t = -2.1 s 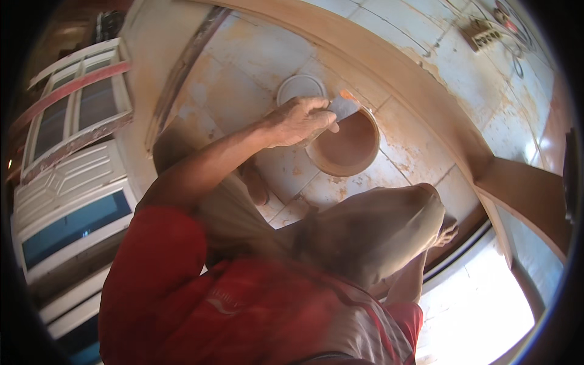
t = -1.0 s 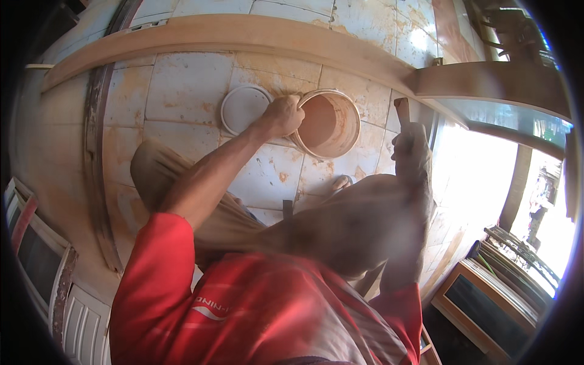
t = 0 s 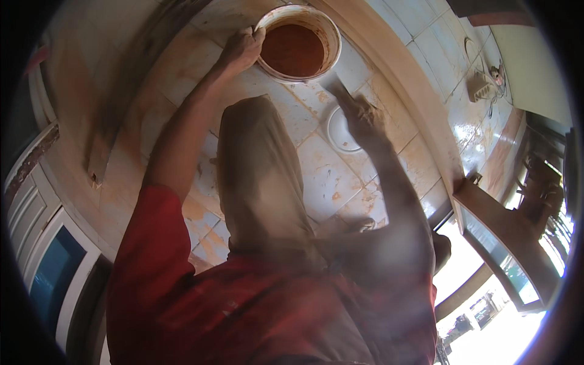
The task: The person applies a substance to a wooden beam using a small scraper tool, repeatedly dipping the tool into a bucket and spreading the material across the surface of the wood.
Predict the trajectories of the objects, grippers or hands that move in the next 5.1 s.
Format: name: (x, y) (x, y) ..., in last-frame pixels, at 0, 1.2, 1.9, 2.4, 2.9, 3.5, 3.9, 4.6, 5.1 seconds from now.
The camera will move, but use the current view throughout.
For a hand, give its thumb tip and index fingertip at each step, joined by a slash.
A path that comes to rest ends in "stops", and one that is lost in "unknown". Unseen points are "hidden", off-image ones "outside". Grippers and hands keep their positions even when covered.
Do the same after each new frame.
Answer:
narrow scraper with handle: (336, 88) hidden hidden hidden (296, 43) (370, 16) (359, 21) (360, 20) (367, 26)
left hand: (263, 26)/(254, 36) (256, 33)/(251, 41) (268, 31)/(261, 41) (272, 23)/(262, 37) (251, 11)/(259, 31) (254, 24)/(251, 26) (256, 24)/(252, 29) (256, 21)/(254, 33) (253, 29)/(251, 28)
right hand: (349, 112)/(339, 98) (283, 61)/(283, 61) (284, 67)/(294, 67) (289, 56)/(287, 57) (310, 42)/(311, 45) (376, 23)/(370, 22) (366, 32)/(359, 20) (370, 28)/(356, 20) (373, 25)/(366, 23)

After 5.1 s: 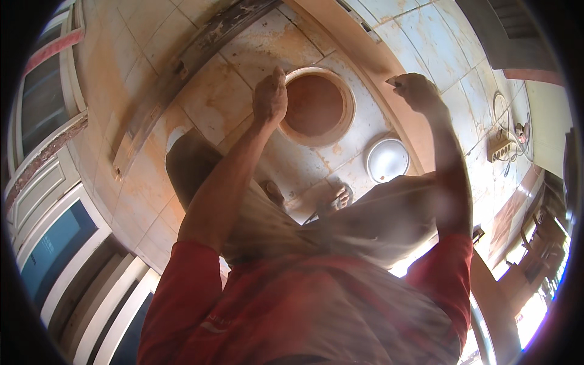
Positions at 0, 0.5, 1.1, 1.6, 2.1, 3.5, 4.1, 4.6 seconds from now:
white bucket of brown putty: (315, 106) (312, 109) (311, 111) (311, 110) (312, 109) (314, 110) (270, 89) (235, 69)
narrow scraper with handle: (394, 82) (398, 60) (393, 57) (398, 50) (395, 72) (350, 63) (360, 69) (356, 66)
left hand: (279, 78)/(278, 75) (274, 75)/(275, 85) (272, 80)/(273, 82) (273, 78)/(273, 87) (276, 76)/(274, 84) (292, 89)/(285, 87) (245, 68)/(240, 72) (208, 53)/(200, 61)
right hand: (400, 83)/(394, 79) (401, 58)/(404, 56) (392, 59)/(400, 52) (396, 49)/(406, 48) (398, 72)/(394, 64) (349, 68)/(351, 65) (358, 73)/(359, 65) (348, 73)/(354, 64)

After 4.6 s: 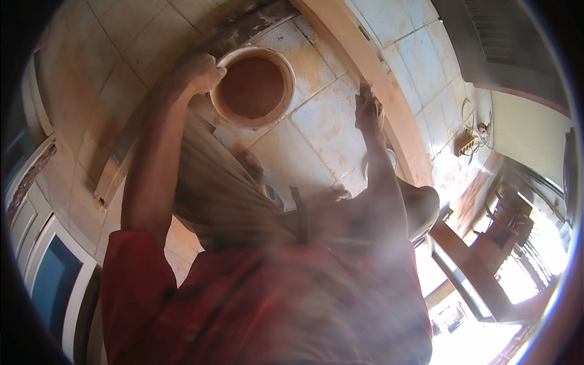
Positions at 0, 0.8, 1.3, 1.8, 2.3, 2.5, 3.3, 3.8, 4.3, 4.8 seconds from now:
white bucket of brown putty: (253, 87) (263, 88) (255, 91) (254, 92) (255, 99) (255, 98) (254, 86) (176, 116) (49, 229) hidden
narrow scraper with handle: (364, 89) (387, 86) (380, 31) (331, 8) (313, 15) (315, 19) outside outside outside hidden
wide metal putty blade: hidden hidden (247, 63) hidden hidden hidden hidden (173, 82) hidden hidden
left hand: (223, 67)/(209, 74) (244, 60)/(227, 71) (252, 58)/(233, 70) (249, 71)/(244, 58) (237, 74)/(230, 66) (238, 71)/(229, 65) (234, 71)/(226, 78) (167, 101)/(193, 127) unknown
right hand: (357, 95)/(362, 86) (383, 91)/(381, 90) (392, 38)/(389, 49) (339, 16)/(334, 13) (320, 18)/(314, 19) (323, 22)/(316, 22) outside outside outside/(379, 6) unknown

